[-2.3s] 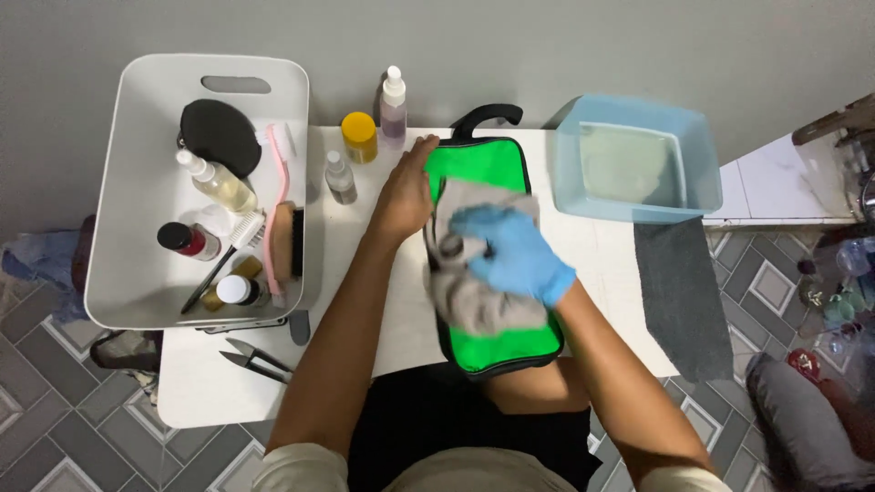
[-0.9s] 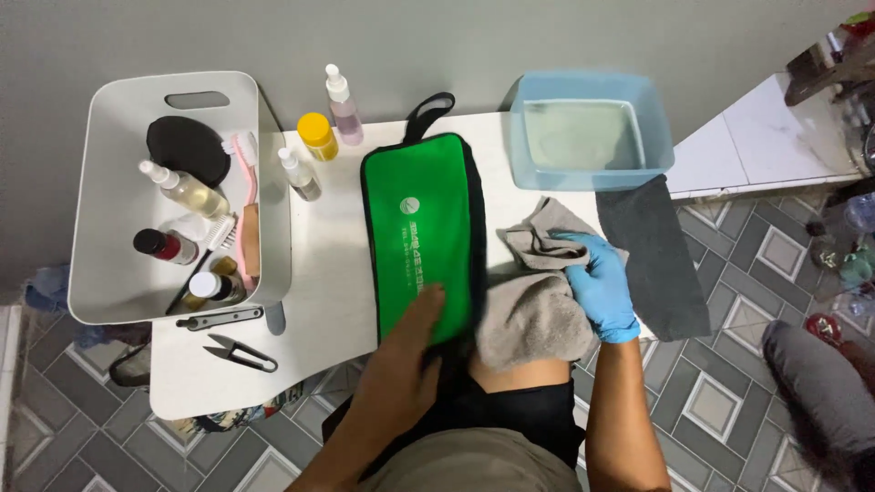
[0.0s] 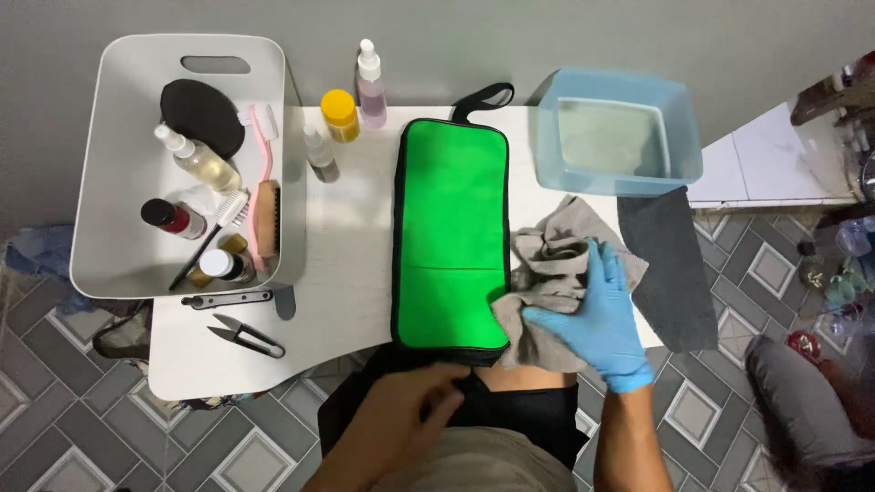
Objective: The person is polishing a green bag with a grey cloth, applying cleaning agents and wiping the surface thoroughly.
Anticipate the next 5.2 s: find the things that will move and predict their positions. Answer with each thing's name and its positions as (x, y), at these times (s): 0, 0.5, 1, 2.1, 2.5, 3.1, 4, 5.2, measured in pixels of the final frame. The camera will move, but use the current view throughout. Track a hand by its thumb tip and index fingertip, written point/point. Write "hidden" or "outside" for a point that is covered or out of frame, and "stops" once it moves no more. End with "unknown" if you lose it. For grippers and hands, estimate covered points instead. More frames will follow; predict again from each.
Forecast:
green zip bag with black trim: (453, 239) (448, 235) (454, 245) (469, 232) stops
grey cloth: (561, 280) (505, 268) (459, 188) (584, 259) stops
black thread snips: (247, 336) (247, 336) (247, 336) (250, 334) (277, 335) (435, 294) (475, 249) (476, 295)
small grey snip cover: (284, 302) (284, 302) (284, 302) (284, 302) (284, 302) (284, 302) (400, 255) (433, 280)
left hand: (459, 399)/(469, 376) (451, 317)/(437, 272) (446, 319)/(412, 259) (272, 346)/(257, 329) (279, 370)/(280, 352) (329, 316)/(336, 288) (401, 245)/(395, 236) (427, 285)/(439, 260)
right hand: (529, 312)/(589, 241) (530, 307)/(518, 229) (460, 197)/(445, 152) (425, 340)/(405, 293) (285, 384)/(283, 371) (420, 318)/(399, 309) (479, 258)/(475, 241) (481, 315)/(480, 290)

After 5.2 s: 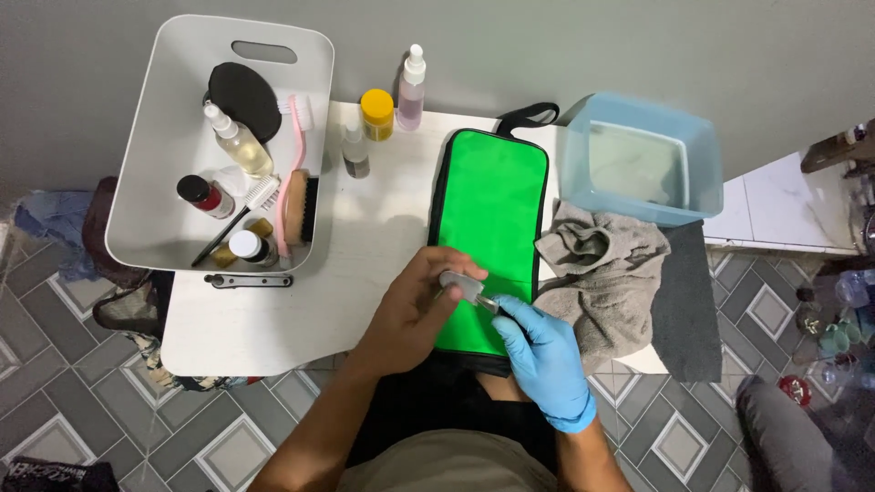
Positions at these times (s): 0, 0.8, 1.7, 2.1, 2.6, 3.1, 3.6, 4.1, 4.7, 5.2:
green zip bag with black trim: (487, 239) (487, 239) (487, 239) (487, 239) (491, 240) (488, 251) (502, 244) (510, 263) (502, 224) (502, 269)
grey cloth: (604, 277) (604, 277) (604, 277) (604, 277) (545, 286) (484, 190) (551, 353) (584, 267) (585, 275) (595, 281)
black thread snips: (488, 303) (469, 288) (278, 180) (286, 179) stops
small grey snip cover: (461, 284) (440, 276) hidden hidden hidden hidden hidden hidden hidden hidden
left hand: (457, 288)/(469, 265) (450, 281)/(440, 259) (278, 242)/(268, 201) (438, 298)/(441, 273) (474, 293)/(458, 239) (440, 286)/(436, 233) (447, 273)/(428, 230) (476, 262)/(459, 262) (533, 233)/(512, 206) (472, 283)/(483, 241)
right hand: (497, 324)/(498, 299) (473, 325)/(506, 253) (493, 322)/(490, 286) (574, 293)/(615, 246) (557, 312)/(576, 258) (485, 213)/(485, 171) (602, 383)/(569, 327) (587, 280)/(613, 248) stops

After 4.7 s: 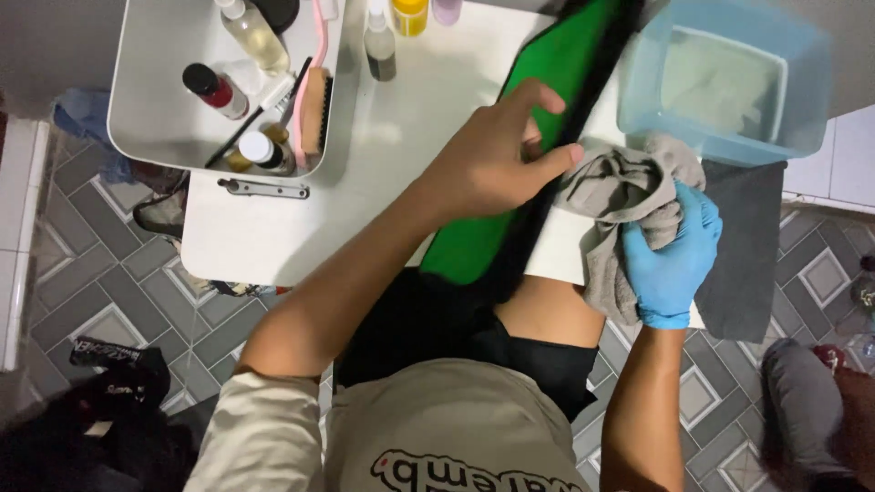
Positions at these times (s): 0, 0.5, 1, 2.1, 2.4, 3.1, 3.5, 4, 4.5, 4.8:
green zip bag with black trim: (540, 144) (533, 202) (509, 185) (507, 177) (508, 185) (516, 198) (511, 177) (511, 198) stops
grey cloth: (629, 212) (640, 222) (557, 206) (518, 196) (515, 120) (526, 107) (525, 242) (515, 130) (515, 175) (514, 134)
left hand: (577, 153)/(556, 118) (498, 211)/(516, 164) (468, 191)/(478, 157) (464, 186)/(469, 101) (474, 169)/(458, 97) (482, 167)/(469, 101) (451, 178)/(469, 95) (473, 156)/(465, 110) (468, 167)/(470, 101) (464, 164)/(466, 111)
right hand: (630, 217)/(671, 182) (637, 215)/(666, 187) (575, 251)/(596, 199) (528, 200)/(523, 157) (517, 140)/(516, 101) (521, 102)/(541, 57) (522, 243)/(508, 208) (511, 135)/(518, 89) (515, 162)/(530, 117) (512, 123)/(528, 82)

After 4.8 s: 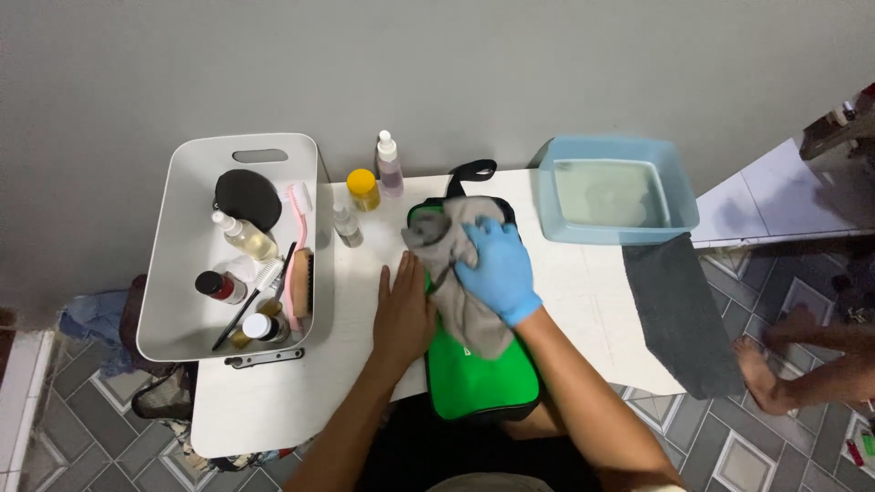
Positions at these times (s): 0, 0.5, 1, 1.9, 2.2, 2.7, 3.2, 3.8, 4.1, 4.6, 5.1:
green zip bag with black trim: (473, 314) (468, 299) (467, 299) (466, 295) (468, 306) (477, 308) (476, 308) (475, 309) (482, 311) (474, 295) (471, 311)
grey cloth: (459, 271) (478, 333) (472, 333) (482, 356) (571, 399) (597, 315) (593, 315) (522, 318) (482, 233) (468, 397) (470, 290)
left hand: (430, 298)/(422, 258) (430, 291)/(421, 248) (429, 297)/(417, 250) (430, 299)/(412, 247) (434, 291)/(409, 250) (449, 233)/(434, 195) (436, 235)/(412, 200) (424, 220)/(414, 195) (424, 225)/(424, 196) (420, 219)/(422, 196) (421, 226)/(420, 195)
right hand: (460, 258)/(464, 226) (482, 312)/(474, 274) (477, 321)/(468, 286) (488, 347)/(478, 317) (585, 399)/(570, 349) (582, 318)/(587, 273) (568, 284)/(584, 246) (528, 330)/(535, 274) (487, 231)/(487, 193) (490, 406)/(446, 382) (464, 283)/(451, 247)

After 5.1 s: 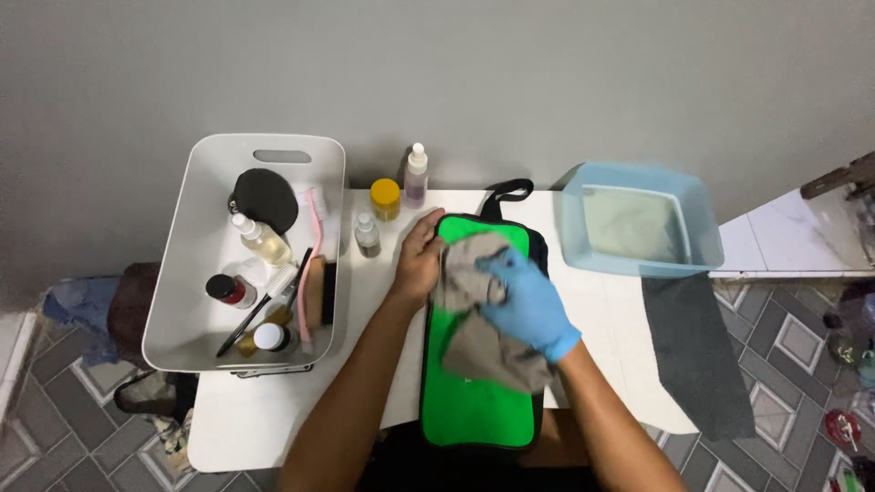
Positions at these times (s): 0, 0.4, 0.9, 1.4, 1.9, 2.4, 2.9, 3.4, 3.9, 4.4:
grey cloth: (485, 312) (518, 392) (487, 382) (580, 348) (579, 353) (589, 352) stops
left hand: (438, 241)/(439, 210) (436, 238)/(439, 209) (434, 237)/(437, 209) (433, 234)/(430, 208) (464, 244)/(462, 219) (470, 242)/(477, 232) (470, 245)/(477, 232) (470, 246)/(477, 234) (472, 248)/(480, 235) (488, 250)/(497, 240)
right hand: (482, 305)/(472, 267) (504, 375)/(477, 329) (486, 373)/(459, 330) (590, 363)/(581, 308) (582, 300)/(581, 284) (525, 282)/(523, 288) (529, 292)/(526, 282) (533, 300)/(543, 309) (543, 300)/(524, 283) (534, 303)/(526, 290)

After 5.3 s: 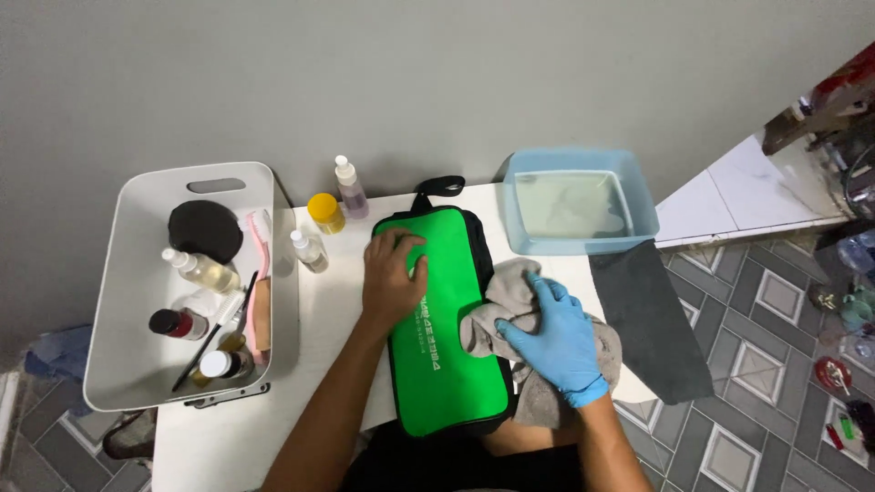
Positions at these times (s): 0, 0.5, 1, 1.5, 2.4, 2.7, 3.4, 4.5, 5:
grey cloth: (533, 335) (525, 335) (526, 327) (529, 330) (528, 332) (525, 332) (521, 330) (469, 311) (458, 261)
left hand: (422, 257)/(422, 244) (444, 244)/(443, 229) (528, 182)/(531, 189) (537, 180)/(537, 193) (519, 150)/(519, 158) (507, 150)/(504, 161) (524, 279)/(515, 241) (416, 247)/(402, 207) (394, 232)/(396, 207)
right hand: (501, 323)/(528, 276) (512, 276)/(517, 299) (517, 290)/(514, 284) (519, 289)/(516, 285) (519, 290)/(513, 286) (519, 291)/(513, 287) (532, 288)/(524, 285) (437, 300)/(435, 257) (442, 243)/(454, 209)

